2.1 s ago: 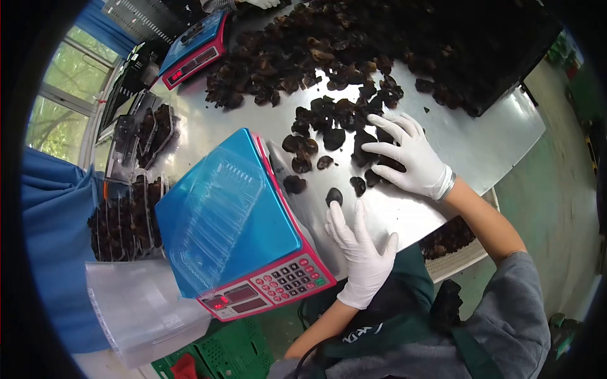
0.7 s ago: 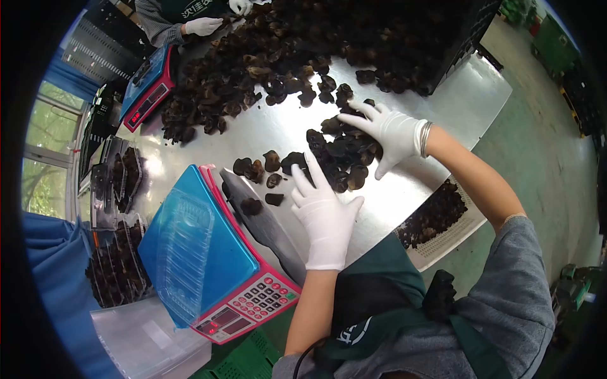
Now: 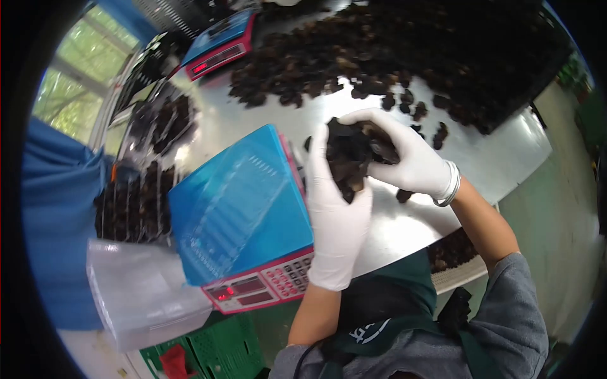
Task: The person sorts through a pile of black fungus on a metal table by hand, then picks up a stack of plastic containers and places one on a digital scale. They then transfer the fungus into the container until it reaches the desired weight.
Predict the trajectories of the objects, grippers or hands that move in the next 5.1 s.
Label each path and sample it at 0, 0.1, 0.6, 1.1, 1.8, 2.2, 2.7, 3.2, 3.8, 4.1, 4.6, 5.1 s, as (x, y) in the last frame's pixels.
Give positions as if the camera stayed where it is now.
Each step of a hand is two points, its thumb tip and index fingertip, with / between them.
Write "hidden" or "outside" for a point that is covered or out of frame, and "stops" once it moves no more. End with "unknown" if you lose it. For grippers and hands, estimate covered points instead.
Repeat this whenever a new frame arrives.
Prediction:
handful of black fungus: (351, 156) (287, 167) (227, 215) (230, 218) (230, 218) (230, 218) (230, 218) (230, 218) (230, 218) (230, 218) hidden hidden
handful of black fungus: hidden hidden hidden (402, 176) (399, 160) (411, 149) (334, 135) (241, 151) (237, 194) stops
left hand: (357, 179)/(323, 126) (296, 193)/(246, 145) (225, 256)/(188, 214) (215, 267)/(188, 241) (405, 274)/(413, 265) (405, 268)/(411, 262) (404, 271)/(408, 263) stops
right hand: (366, 164)/(344, 125) (300, 179)/(269, 141) (254, 163)/(243, 130) (343, 149)/(335, 143) (395, 197)/(391, 142) (402, 148)/(402, 141) (331, 95)/(292, 113) (209, 129)/(203, 146) (238, 173)/(222, 156) (357, 140)/(348, 138) (365, 191)/(361, 188) (248, 230)/(252, 220)

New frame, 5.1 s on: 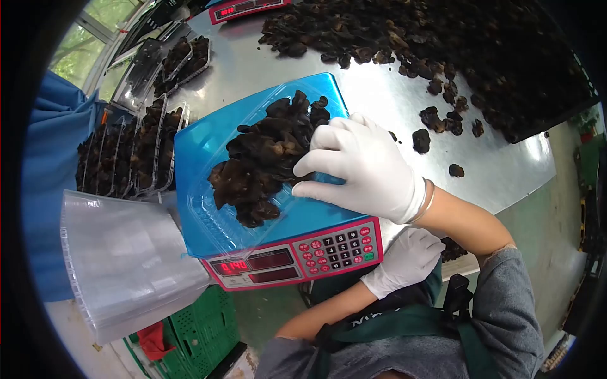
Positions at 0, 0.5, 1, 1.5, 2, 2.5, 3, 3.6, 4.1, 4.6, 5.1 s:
broad brown fungus piece: hidden hidden hidden hidden hidden (289, 172) (313, 175) (377, 236) (382, 229) stops
left hand: (435, 254)/(439, 249) (435, 255)/(440, 247) (436, 255)/(441, 247) (437, 258)/(439, 246) (437, 256)/(438, 247) (435, 257)/(439, 246) (439, 272)/(450, 263) (375, 241)/(370, 222) (382, 241)/(377, 222) (379, 238)/(380, 218) (374, 232)/(368, 218)
right hand: (304, 190)/(313, 176) (374, 104)/(375, 109) (383, 146)/(379, 138) (303, 180)/(310, 172) (302, 180)/(307, 173) (300, 185)/(298, 182) (304, 152)/(312, 164) (407, 221)/(399, 223) (395, 234)/(398, 224) (405, 230)/(410, 215) (407, 217)/(406, 208)

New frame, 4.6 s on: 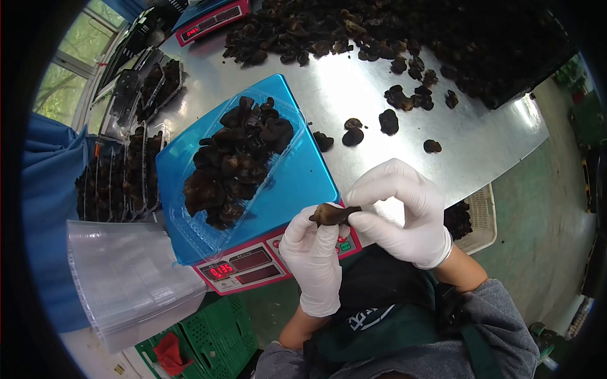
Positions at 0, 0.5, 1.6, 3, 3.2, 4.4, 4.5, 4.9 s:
broad brown fungus piece: (332, 214) (338, 216) (235, 218) hidden hidden hidden hidden hidden
round black fungus piece: (388, 121) (388, 121) (388, 121) (389, 122) (386, 123) (182, 215) stops
small bunch of black fungus: (353, 133) (353, 133) (353, 133) (353, 133) (353, 133) (353, 133) (353, 133) (327, 144)
left hand: (327, 225)/(327, 205) (329, 219)/(323, 206) (264, 252)/(277, 238) (432, 230)/(429, 229) stops
right hand: (353, 213)/(352, 197) (357, 200)/(356, 191) (234, 198)/(234, 195) (389, 132)/(389, 103) (382, 128)/(376, 119) (329, 105)/(312, 83) (351, 125)/(336, 109) (328, 149)/(316, 127)

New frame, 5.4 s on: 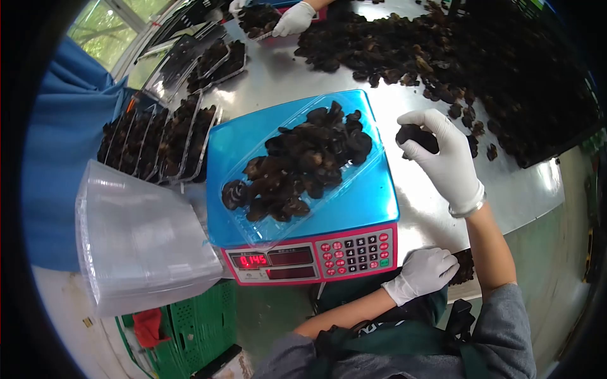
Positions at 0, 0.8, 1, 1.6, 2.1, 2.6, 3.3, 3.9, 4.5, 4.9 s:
curled black fungus clump: (445, 130) (445, 130) (445, 130) (445, 130) (445, 130) (445, 130) (402, 189) (286, 193) (274, 177) (274, 177)
right hand: (406, 148)/(401, 126) (434, 155)/(427, 147) (424, 190)/(418, 177) (401, 161)/(408, 157) (503, 183)/(504, 177) (435, 203)/(431, 186) (408, 191)/(403, 183) (279, 204)/(258, 182) (278, 169)/(267, 149) (417, 150)/(406, 140)

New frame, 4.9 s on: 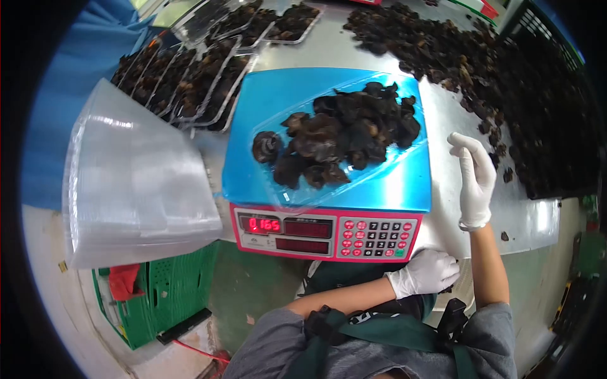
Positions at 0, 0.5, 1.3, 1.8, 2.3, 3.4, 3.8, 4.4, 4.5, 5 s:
few small black fungus pieces: (491, 163) (491, 163) (491, 163) (474, 216) (448, 211) hidden hidden hidden hidden hidden
right hand: (459, 151)/(451, 139) (493, 209)/(512, 202) (491, 205)/(491, 195) (486, 214)/(481, 206) (455, 217)/(459, 202) (463, 210)/(483, 192) (483, 197)/(495, 181) (524, 238)/(536, 242) (525, 223)/(535, 218) (480, 100)/(480, 92)

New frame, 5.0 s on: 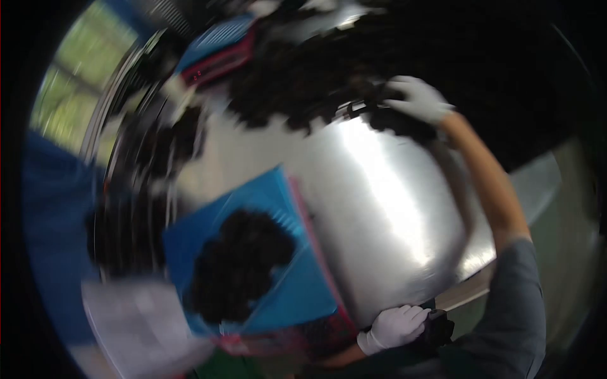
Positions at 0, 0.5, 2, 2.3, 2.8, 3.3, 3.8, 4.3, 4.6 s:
clear plastic tray: (239, 267) (239, 267) (239, 267) (239, 267) (239, 267) (239, 267) (225, 261) (132, 228) (126, 226)
brown fungus clump: hidden (386, 203) (447, 232) (436, 227) hidden hidden hidden hidden hidden
left hand: (422, 322)/(429, 310) (421, 320)/(412, 322) (426, 314)/(426, 313) (423, 319)/(420, 319) (337, 370)/(339, 368) (218, 330)/(201, 315) (197, 313)/(185, 294) (137, 273)/(133, 270) (125, 265)/(127, 266)
right hand: (389, 104)/(388, 92) (397, 232)/(389, 202) (450, 218)/(444, 224) (431, 225)/(429, 219) (330, 304)/(320, 299) (301, 246)/(288, 226) (268, 208)/(264, 196) (133, 170)/(135, 172) (127, 174)/(129, 176)

